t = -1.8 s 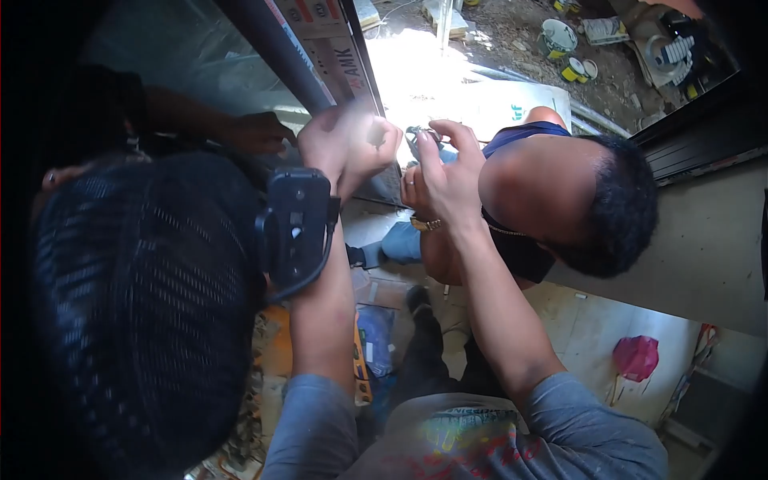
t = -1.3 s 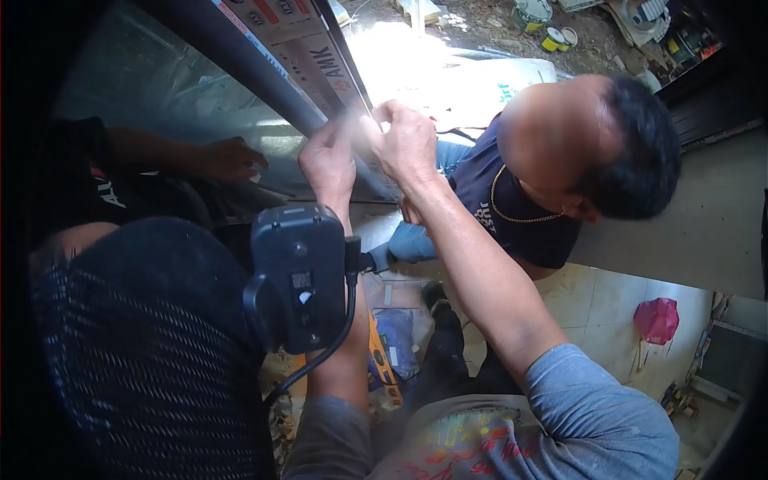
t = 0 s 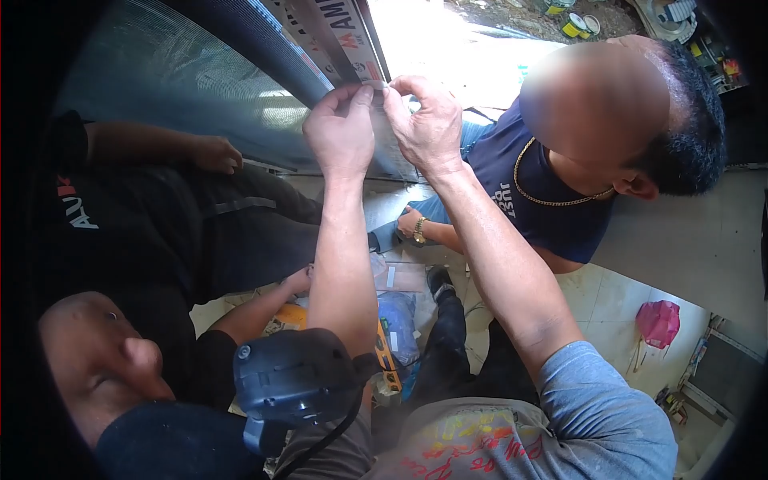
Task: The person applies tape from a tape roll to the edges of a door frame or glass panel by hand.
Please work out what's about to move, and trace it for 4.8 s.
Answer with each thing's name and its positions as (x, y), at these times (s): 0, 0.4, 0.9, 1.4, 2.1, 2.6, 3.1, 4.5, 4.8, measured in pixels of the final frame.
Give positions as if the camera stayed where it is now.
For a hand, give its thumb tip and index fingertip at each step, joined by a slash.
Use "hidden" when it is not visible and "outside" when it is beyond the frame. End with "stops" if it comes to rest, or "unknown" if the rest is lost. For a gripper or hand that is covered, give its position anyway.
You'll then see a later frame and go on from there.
left hand: (364, 90)/(363, 89) (359, 93)/(360, 93) (354, 97)/(350, 101) (352, 104)/(347, 104) (385, 128)/(356, 95) (425, 127)/(384, 85) (469, 371)/(463, 366) (520, 427)/(517, 426) (519, 425)/(518, 424)
right hand: (391, 94)/(394, 90) (385, 97)/(388, 93) (387, 96)/(395, 91) (382, 101)/(385, 99) (424, 221)/(423, 192) (567, 367)/(570, 348) (660, 365)/(661, 352) unknown

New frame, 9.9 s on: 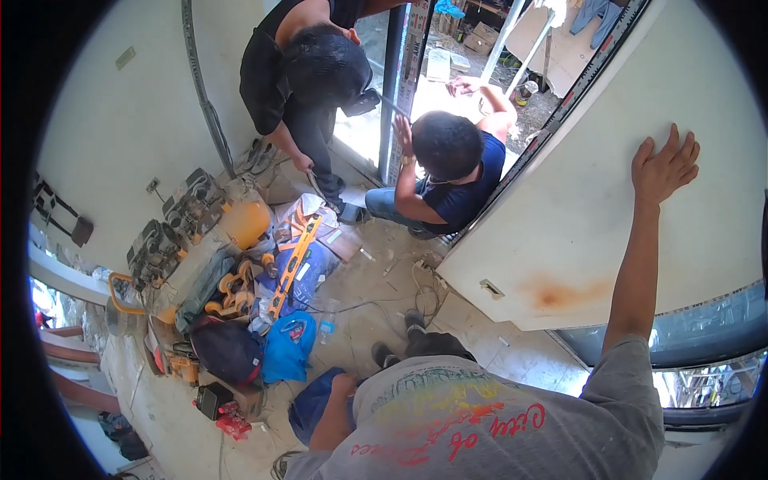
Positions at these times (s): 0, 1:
right hand: (652, 136)/(673, 124) (634, 158)/(657, 143)

